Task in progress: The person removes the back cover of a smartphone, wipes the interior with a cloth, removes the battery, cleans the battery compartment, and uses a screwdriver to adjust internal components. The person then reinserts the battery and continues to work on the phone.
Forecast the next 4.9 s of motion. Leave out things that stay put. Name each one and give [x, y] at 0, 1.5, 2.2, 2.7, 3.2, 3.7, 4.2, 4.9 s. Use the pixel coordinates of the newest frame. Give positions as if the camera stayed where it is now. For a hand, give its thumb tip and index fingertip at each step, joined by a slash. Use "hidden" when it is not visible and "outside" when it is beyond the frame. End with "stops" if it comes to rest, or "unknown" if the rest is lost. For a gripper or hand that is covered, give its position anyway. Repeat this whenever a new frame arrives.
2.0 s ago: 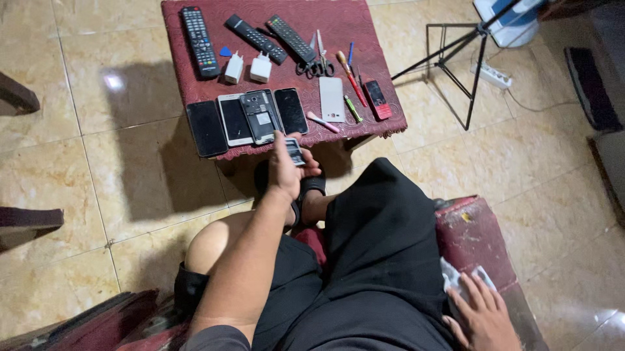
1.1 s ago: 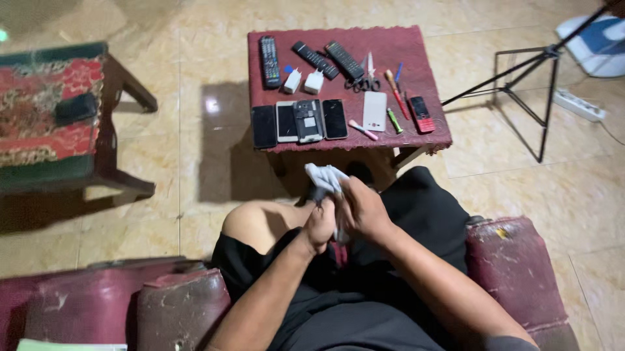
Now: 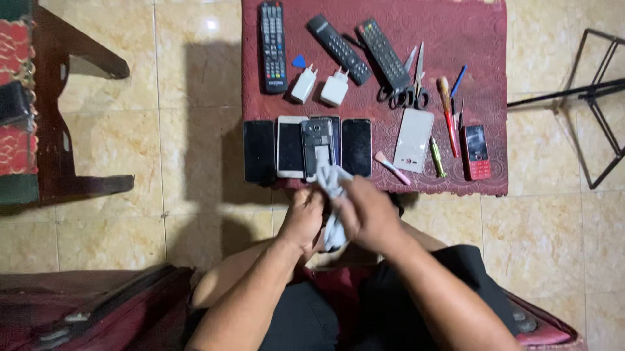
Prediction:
black Samsung battery: hidden hidden hidden [313, 198] [332, 193] [330, 202] [329, 210] [322, 193]
light grey cloth: [333, 203] [331, 173] [328, 187] [339, 213] [349, 210] [328, 190] [342, 201] [361, 176]
left hand: [323, 185]/[336, 188] [317, 188]/[347, 182] [345, 213]/[346, 196] [327, 186]/[338, 187] [331, 184]/[337, 183] [316, 180]/[324, 175] [327, 183]/[335, 176] [330, 197]/[324, 182]
right hand: [334, 201]/[338, 180] [330, 211]/[335, 190] [341, 212]/[342, 190] [339, 205]/[329, 194] [347, 193]/[337, 184] [343, 203]/[339, 181] [344, 200]/[345, 189] [360, 189]/[363, 175]

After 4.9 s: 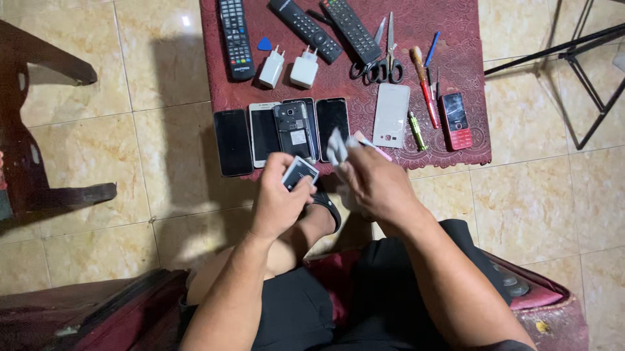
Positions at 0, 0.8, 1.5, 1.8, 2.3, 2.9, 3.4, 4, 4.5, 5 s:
black Samsung battery: [300, 175] [297, 181] [303, 177] [305, 175] [304, 172] [311, 175] [316, 179] [315, 176] [292, 174] [308, 177]
light grey cloth: [340, 156] [331, 173] [319, 164] [328, 165] [336, 152] [313, 163] [344, 153] [329, 160] [321, 175] [381, 112]
left hand: [309, 179]/[301, 164] [307, 180]/[310, 172] [327, 191]/[327, 188] [313, 178]/[318, 168] [300, 170]/[303, 156] [321, 184]/[321, 174] [318, 178]/[320, 167] [313, 170]/[318, 165] [274, 157]/[290, 146] [319, 175]/[322, 160]
right hand: [339, 170]/[342, 155] [333, 185]/[335, 171] [331, 189]/[327, 166] [333, 189]/[335, 174] [339, 175]/[342, 153] [332, 199]/[323, 168] [348, 180]/[345, 157] [327, 191]/[327, 161] [328, 218]/[318, 193] [375, 142]/[378, 125]

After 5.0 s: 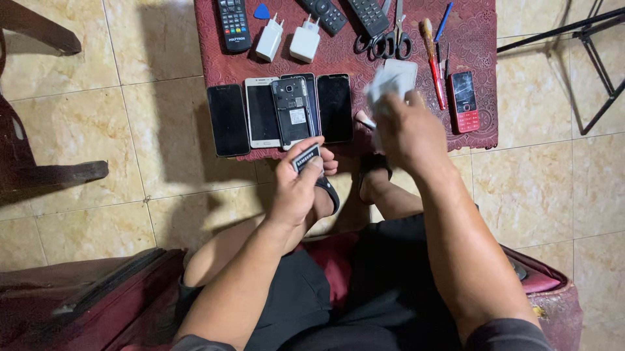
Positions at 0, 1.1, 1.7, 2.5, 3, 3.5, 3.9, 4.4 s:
black Samsung battery: [307, 159] [321, 179] [315, 161] [317, 140] [314, 132] [318, 140] [337, 163] [349, 136]
smartphone with exposed back: [293, 112] [293, 112] [293, 112] [293, 112] [293, 113] [298, 115] [288, 131] [255, 131]
left hand: [319, 157]/[322, 141] [323, 183]/[338, 166] [313, 158]/[325, 146] [282, 129]/[284, 126] [285, 123]/[291, 127] [306, 141]/[308, 134] [316, 162]/[312, 153] [285, 144]/[286, 130]
right hand: [379, 122]/[384, 104] [337, 182]/[328, 163] [322, 193]/[320, 171] [324, 141]/[325, 143] [322, 135]/[323, 140] [328, 144]/[327, 141] [346, 164]/[341, 159] [359, 140]/[352, 136]

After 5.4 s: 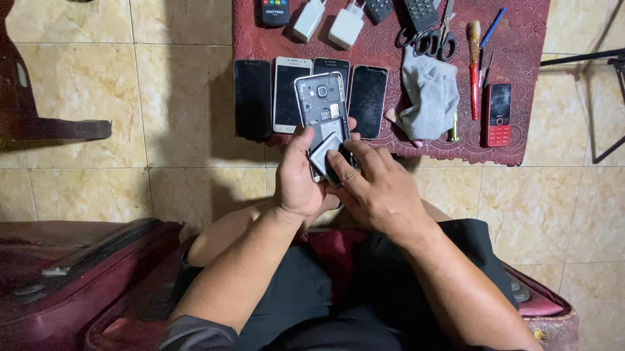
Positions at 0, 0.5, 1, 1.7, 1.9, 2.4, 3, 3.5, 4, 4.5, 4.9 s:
black Samsung battery: [330, 158] [330, 163] [340, 158] [342, 162] [337, 161] [296, 138] [301, 131] [285, 146] [283, 133] stops
smartphone with exposed back: [323, 124] [323, 129] [339, 136] [349, 146] [347, 143] [302, 122] [299, 117] [280, 133] [280, 118] [285, 120] [285, 120]
green precision screwdriver: [454, 127] [454, 127] [454, 127] [454, 127] [454, 127] [450, 116] [492, 110] [434, 162] [375, 172] [365, 174] [367, 173]
left hand: [302, 127]/[340, 116] [293, 128]/[337, 123] [309, 137]/[354, 136] [353, 160]/[360, 149] [345, 160]/[357, 144] [301, 135]/[315, 110] [304, 125]/[322, 110] [288, 138]/[305, 105] [288, 129]/[300, 102] [291, 130]/[303, 106] [291, 131]/[303, 107]
right hand: [336, 192]/[330, 150] [340, 188]/[332, 152] [347, 181]/[345, 145] [359, 168]/[375, 143] [362, 166]/[372, 147] [452, 122]/[461, 122] [517, 112]/[513, 112] [440, 143]/[441, 141] [382, 171]/[386, 163] [369, 176]/[373, 167] [372, 175]/[376, 168]

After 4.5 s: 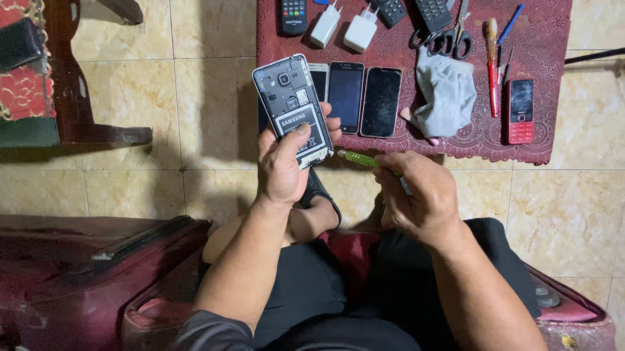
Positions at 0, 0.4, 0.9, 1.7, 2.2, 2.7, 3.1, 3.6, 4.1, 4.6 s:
black Samsung battery: [301, 132] [299, 132] [300, 133] [305, 134] [308, 140] [311, 142] [311, 144] [309, 143] [304, 143] [299, 143]
smartphone with exposed back: [293, 112] [293, 112] [294, 114] [298, 115] [302, 120] [304, 121] [304, 124] [302, 123] [295, 121] [288, 122]
left hand: [304, 126]/[317, 104] [304, 127]/[317, 105] [305, 128]/[318, 106] [311, 129]/[321, 110] [314, 133]/[324, 114] [317, 136]/[327, 117] [317, 137]/[327, 118] [317, 137]/[326, 118] [312, 139]/[319, 116] [304, 141]/[312, 114]
right hand: [379, 170]/[381, 159] [382, 169]/[384, 161] [377, 169]/[380, 162] [371, 174]/[374, 163] [366, 172]/[375, 164] [369, 170]/[373, 167] [371, 173]/[371, 158] [378, 175]/[368, 162] [377, 165]/[383, 164] [376, 171]/[372, 156]

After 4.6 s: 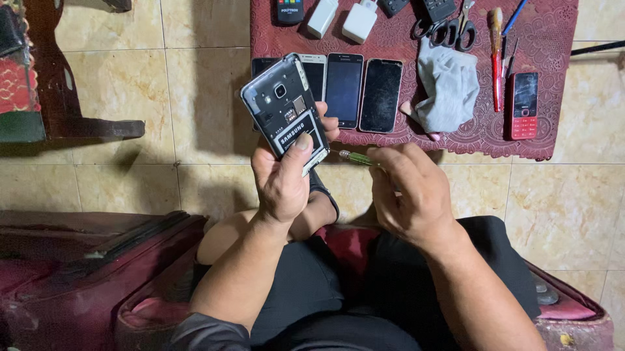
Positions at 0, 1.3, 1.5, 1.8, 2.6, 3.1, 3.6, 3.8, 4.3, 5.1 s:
black Samsung battery: [298, 137] [294, 141] [295, 141] [294, 140] [295, 142] [297, 141] [288, 123] [294, 121] [297, 122] [307, 130]
smartphone with exposed back: [286, 115] [282, 116] [283, 117] [282, 116] [283, 118] [285, 115] [277, 103] [284, 103] [283, 102] [294, 107]
green precision screwdriver: [363, 159] [366, 163] [360, 161] [363, 162] [361, 166] [357, 164] [368, 157] [350, 170] [336, 179] [337, 177]
left hand: [303, 136]/[312, 107] [303, 141]/[309, 110] [303, 141]/[309, 110] [303, 140]/[309, 111] [304, 142]/[310, 111] [306, 141]/[314, 114] [280, 115]/[307, 93] [287, 115]/[311, 95] [274, 107]/[311, 97] [266, 118]/[323, 107]
right hand: [378, 168]/[375, 153] [373, 172]/[383, 161] [372, 169]/[378, 162] [371, 176]/[379, 163] [367, 177]/[374, 169] [366, 175]/[372, 171] [380, 166]/[380, 166] [364, 180]/[364, 174] [353, 184]/[352, 179] [352, 181]/[351, 177]

